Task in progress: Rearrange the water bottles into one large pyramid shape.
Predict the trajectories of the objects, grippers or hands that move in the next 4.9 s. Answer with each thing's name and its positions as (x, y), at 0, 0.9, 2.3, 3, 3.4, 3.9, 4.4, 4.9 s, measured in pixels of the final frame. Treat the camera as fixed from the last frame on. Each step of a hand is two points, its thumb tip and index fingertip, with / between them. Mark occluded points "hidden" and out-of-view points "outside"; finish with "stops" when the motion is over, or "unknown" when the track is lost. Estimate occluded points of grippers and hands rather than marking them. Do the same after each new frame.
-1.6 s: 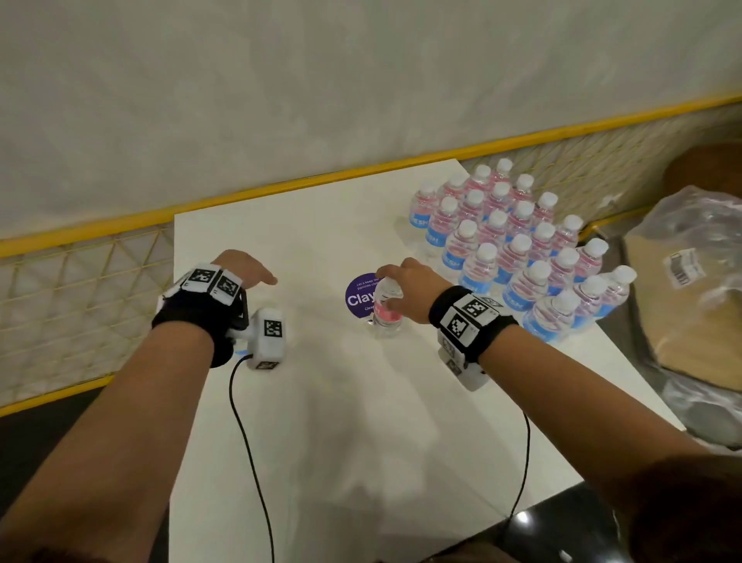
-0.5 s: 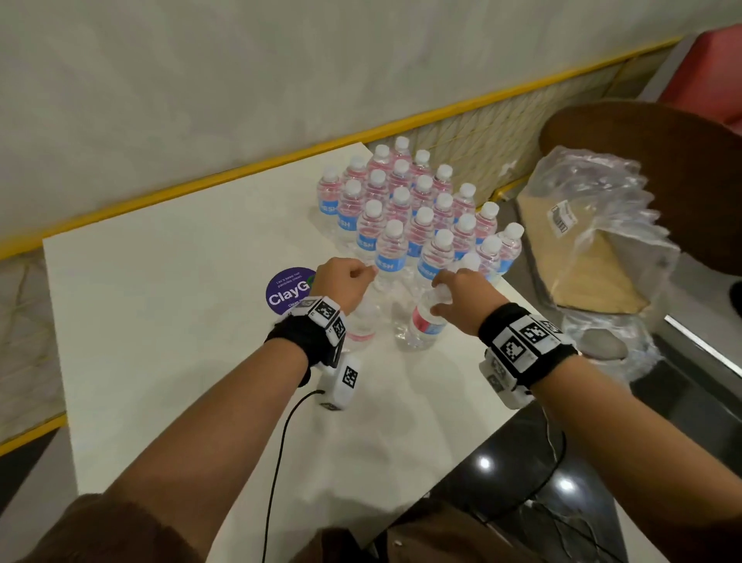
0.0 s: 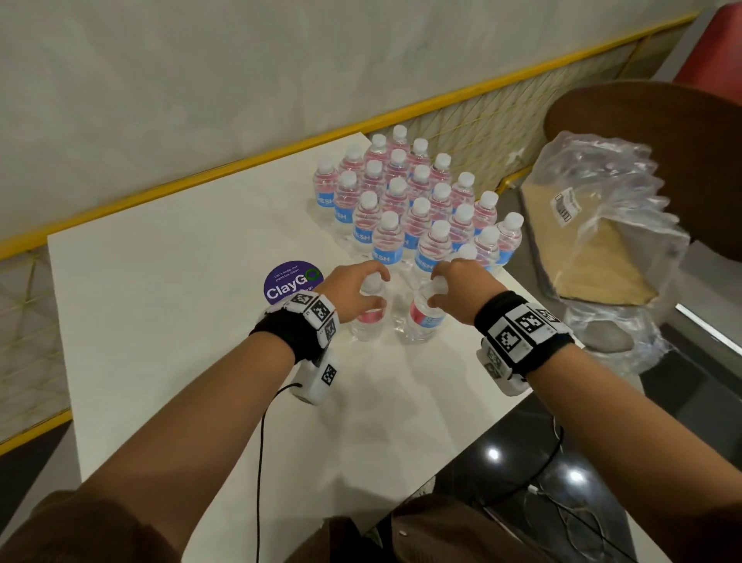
small clear water bottle: (424, 311) (433, 303) (427, 296) (434, 299) (441, 299) (446, 305) (446, 305) (442, 298)
small clear water bottle: (370, 308) (387, 288) (407, 265) hidden hidden hidden hidden hidden
small clear water bottle: (485, 250) (485, 250) (485, 250) (487, 258) (484, 262) (479, 265) stops
left hand: (382, 305)/(386, 282) (396, 275)/(399, 256) (408, 270)/(404, 234) (438, 283)/(444, 265) (452, 285)/(444, 264) (471, 262)/(472, 249) (479, 271)/(467, 236) (448, 288)/(434, 271)
right hand: (429, 299)/(435, 279) (437, 290)/(450, 279) (418, 317)/(436, 306) (498, 247)/(491, 233) (506, 239)/(491, 221) (492, 235)/(487, 219) (488, 241)/(481, 222) (492, 237)/(479, 220)

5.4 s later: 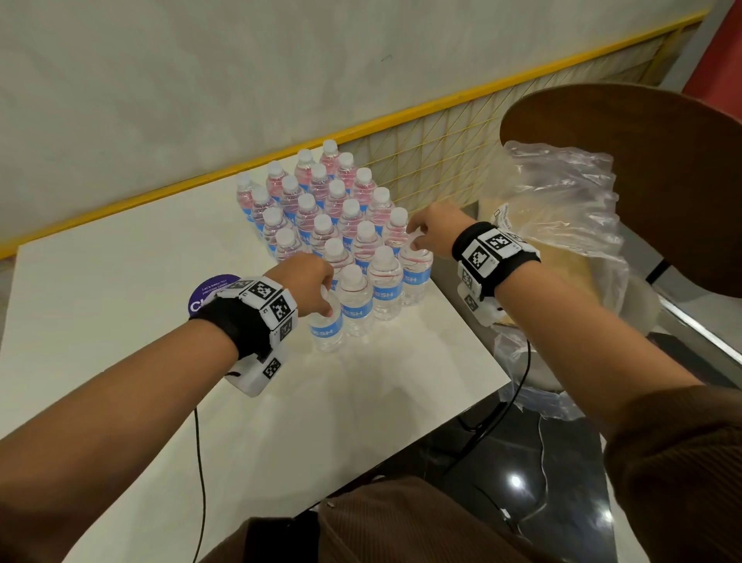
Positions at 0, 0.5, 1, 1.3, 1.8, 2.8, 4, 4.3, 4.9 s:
left hand: (331, 312)/(324, 290) (333, 317)/(327, 288) (325, 315)/(316, 295) (324, 312)/(316, 294) (277, 254)/(291, 235) (321, 254)/(330, 225) (277, 238)/(282, 214) (286, 239)/(291, 227) (282, 209)/(274, 197)
right hand: (413, 243)/(412, 229) (414, 243)/(410, 230) (416, 251)/(409, 231) (418, 254)/(409, 228) (379, 225)/(377, 208) (354, 223)/(361, 206) (384, 210)/(390, 196) (321, 211)/(325, 198) (339, 196)/(350, 182)

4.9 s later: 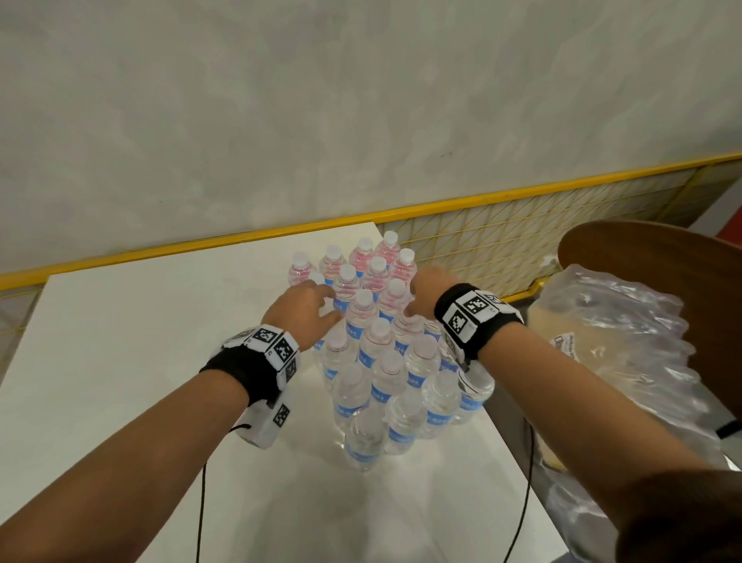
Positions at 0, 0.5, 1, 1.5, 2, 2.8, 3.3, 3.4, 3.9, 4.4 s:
left hand: (343, 310)/(334, 292) (329, 310)/(331, 291) (328, 313)/(330, 295) (335, 316)/(326, 305) (311, 282)/(324, 270) (321, 284)/(316, 270) (351, 278)/(356, 262) (347, 279)/(349, 268) (351, 266)/(351, 250) (307, 261)/(308, 248)
right hand: (403, 305)/(415, 289) (411, 290)/(428, 283) (435, 302)/(447, 292) (361, 298)/(365, 286) (369, 291)/(363, 283) (389, 264)/(394, 253) (377, 273)/(379, 254) (373, 273)/(377, 253) (377, 259)/(385, 248) (399, 256)/(408, 248)

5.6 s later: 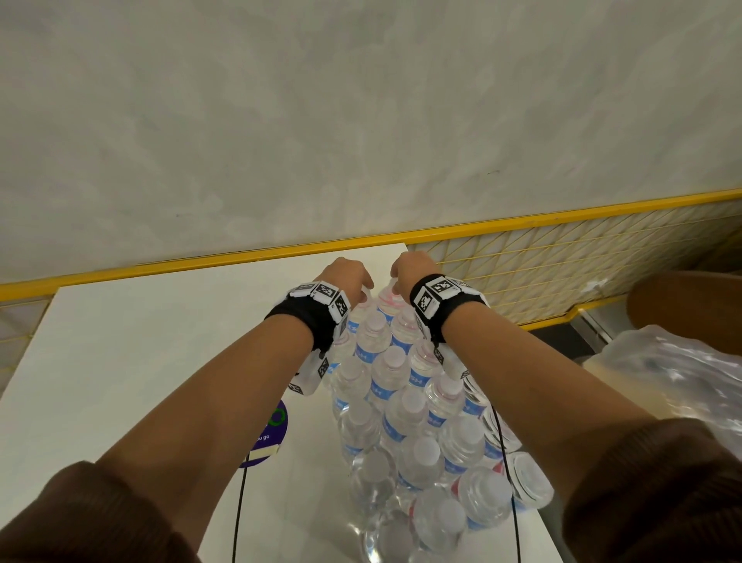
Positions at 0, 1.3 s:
left hand: (363, 292)/(369, 280) (413, 349)/(414, 336)
right hand: (395, 284)/(397, 270) (444, 337)/(439, 325)

